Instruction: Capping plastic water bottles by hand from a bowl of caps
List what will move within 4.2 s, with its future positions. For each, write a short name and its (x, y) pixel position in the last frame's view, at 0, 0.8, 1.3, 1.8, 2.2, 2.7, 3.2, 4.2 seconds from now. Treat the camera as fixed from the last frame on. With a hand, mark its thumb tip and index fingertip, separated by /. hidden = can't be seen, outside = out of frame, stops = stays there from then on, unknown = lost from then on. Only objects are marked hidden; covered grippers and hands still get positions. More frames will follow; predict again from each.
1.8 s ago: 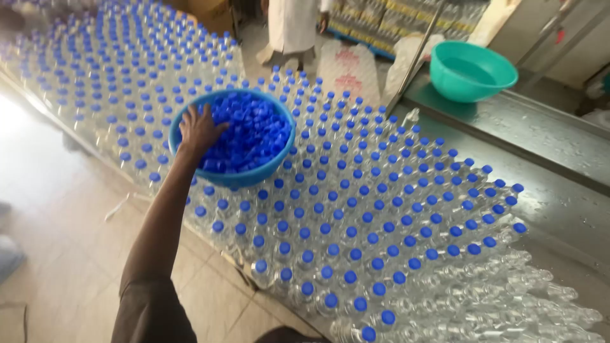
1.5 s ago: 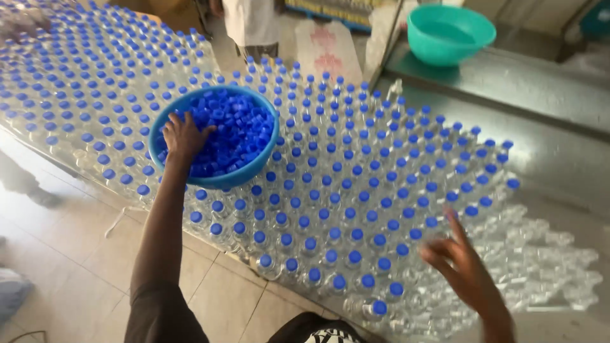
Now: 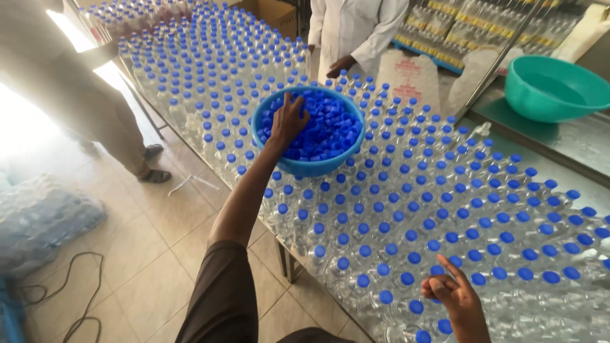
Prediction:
handful of blue bottle caps: hidden (281, 103) (368, 184) (416, 295) (429, 324) (482, 337) outside outside
blue bottle cap: hidden hidden hidden hidden hidden (594, 342) (606, 280) (587, 272)
left hand: (307, 111)/(303, 103) (279, 90)/(282, 92) (366, 167)/(375, 171) (429, 278)/(424, 283) (447, 297)/(447, 302) (482, 308)/(492, 315) (507, 342)/outside (501, 321)/(504, 320)
right hand: (434, 283)/(441, 260) (448, 302)/(452, 279) (426, 285)/(431, 262) (433, 270)/(429, 255) (455, 289)/(450, 279) (593, 339)/(592, 329) (593, 279)/(606, 270) (591, 265)/(587, 272)

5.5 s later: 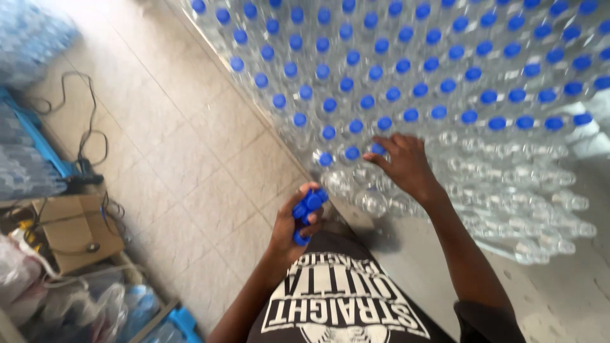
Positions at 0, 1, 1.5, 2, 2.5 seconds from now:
handful of blue bottle caps: (307, 213) (350, 177) (364, 164) (303, 188) (242, 212)
blue bottle cap: (378, 149) hidden hidden (332, 191) (332, 191)
left hand: (306, 187)/(318, 187) (351, 149)/(360, 158) (373, 144)/(377, 156) (302, 167)/(308, 165) (234, 196)/(237, 191)
right hand: (369, 153)/(374, 142) (344, 167)/(346, 141) (354, 166)/(364, 141) (324, 194)/(322, 169) (297, 209)/(293, 185)

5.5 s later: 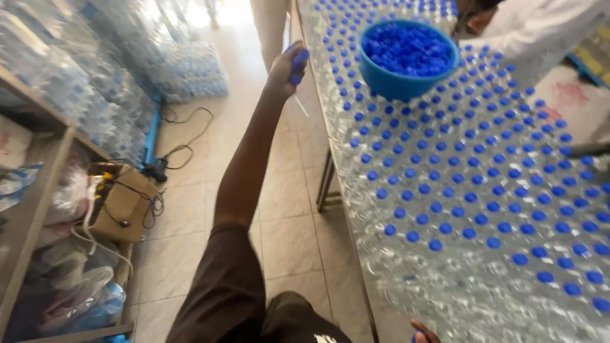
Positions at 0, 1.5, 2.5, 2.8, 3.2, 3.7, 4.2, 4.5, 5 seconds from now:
handful of blue bottle caps: (298, 66) (337, 122) (415, 280) (413, 281) (395, 265) (357, 239) (354, 234) stops
blue bottle cap: (419, 337) (391, 249) (390, 243) stops
blue bottle cap: hidden hidden hidden (438, 278) (464, 277) (443, 272) (442, 269) (445, 273) (427, 257)
left hand: (301, 47)/(302, 44) (343, 110)/(346, 109) (435, 264)/(435, 268) (433, 263)/(437, 268) (410, 253)/(412, 252) (368, 224)/(369, 222) stops
right hand: (418, 339)/(414, 321) (391, 248)/(386, 246) (433, 283)/(439, 267) (438, 284)/(440, 273) (471, 282)/(464, 271) (445, 273)/(438, 264) (441, 274)/(436, 260) (436, 275)/(436, 263) (417, 263)/(427, 248)

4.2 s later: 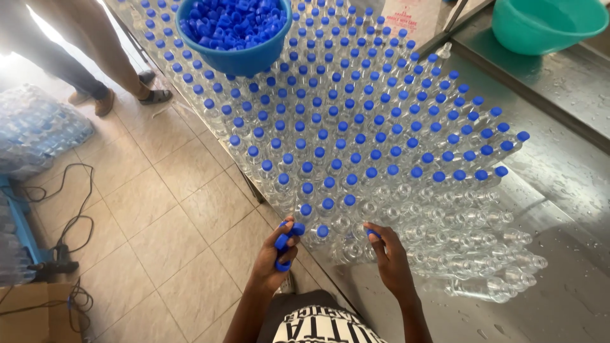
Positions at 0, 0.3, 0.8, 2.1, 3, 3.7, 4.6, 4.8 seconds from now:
handful of blue bottle caps: (285, 245) (288, 243) (290, 239) (292, 250) (308, 254) (319, 258) (307, 242) (308, 245)
blue bottle cap: (372, 233) (376, 234) (358, 224) (345, 220) (346, 213) stops
blue bottle cap: hidden hidden hidden hidden hidden (376, 228) (372, 204) (371, 206)
left hand: (290, 226)/(291, 221) (293, 225)/(293, 220) (294, 223)/(294, 218) (297, 235)/(298, 231) (317, 240)/(318, 238) (333, 241)/(336, 241) (317, 223)/(320, 218) (318, 226)/(322, 222)
right hand: (373, 237)/(365, 224) (370, 238)/(366, 226) (353, 233)/(355, 214) (341, 218)/(337, 218) (332, 232)/(328, 218) (374, 230)/(374, 218) (372, 202)/(369, 200) (371, 201)/(368, 200)

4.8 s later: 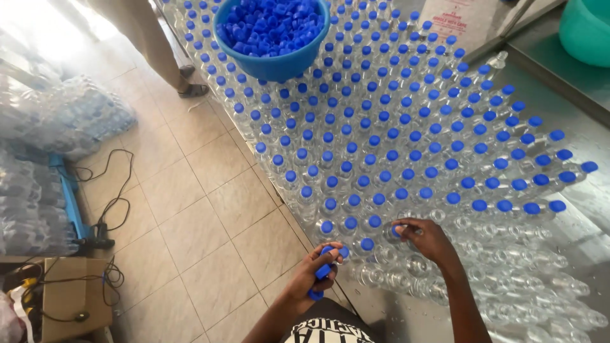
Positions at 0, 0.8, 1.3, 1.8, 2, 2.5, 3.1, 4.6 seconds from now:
handful of blue bottle caps: (323, 271) (362, 316) (336, 283) (325, 270) (327, 271) (331, 268) (350, 260) (351, 264)
blue bottle cap: hidden (382, 298) (429, 219) (414, 208) stops
left hand: (335, 251)/(340, 246) (390, 298)/(382, 312) (356, 262)/(366, 254) (337, 247)/(348, 239) (341, 249)/(350, 240) (345, 245)/(354, 239) (354, 233)/(362, 233) (355, 240)/(367, 236)
right hand: (396, 226)/(393, 223) (385, 306)/(381, 290) (420, 228)/(429, 213) (410, 214)/(411, 204) (409, 208)/(410, 207) (409, 206)/(406, 205) (349, 264)/(349, 239) (439, 211)/(436, 205)

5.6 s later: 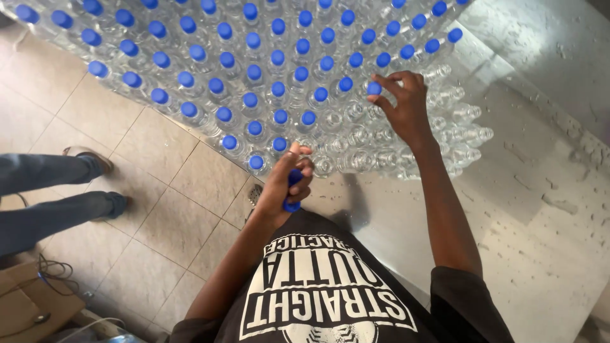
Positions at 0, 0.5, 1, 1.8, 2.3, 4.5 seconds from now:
handful of blue bottle caps: (294, 187) (262, 201) (281, 188) (311, 203) (286, 200) hidden
blue bottle cap: hidden hidden hidden (383, 113) (397, 75) (385, 70)
left hand: (299, 150)/(306, 151) (260, 178)/(263, 163) (286, 166)/(288, 145) (331, 151)/(334, 138) (280, 150)/(292, 148) outside
right hand: (366, 100)/(371, 78) (366, 83)/(367, 74) (365, 77)/(367, 73) (377, 127)/(381, 103) (394, 75)/(394, 69) unknown

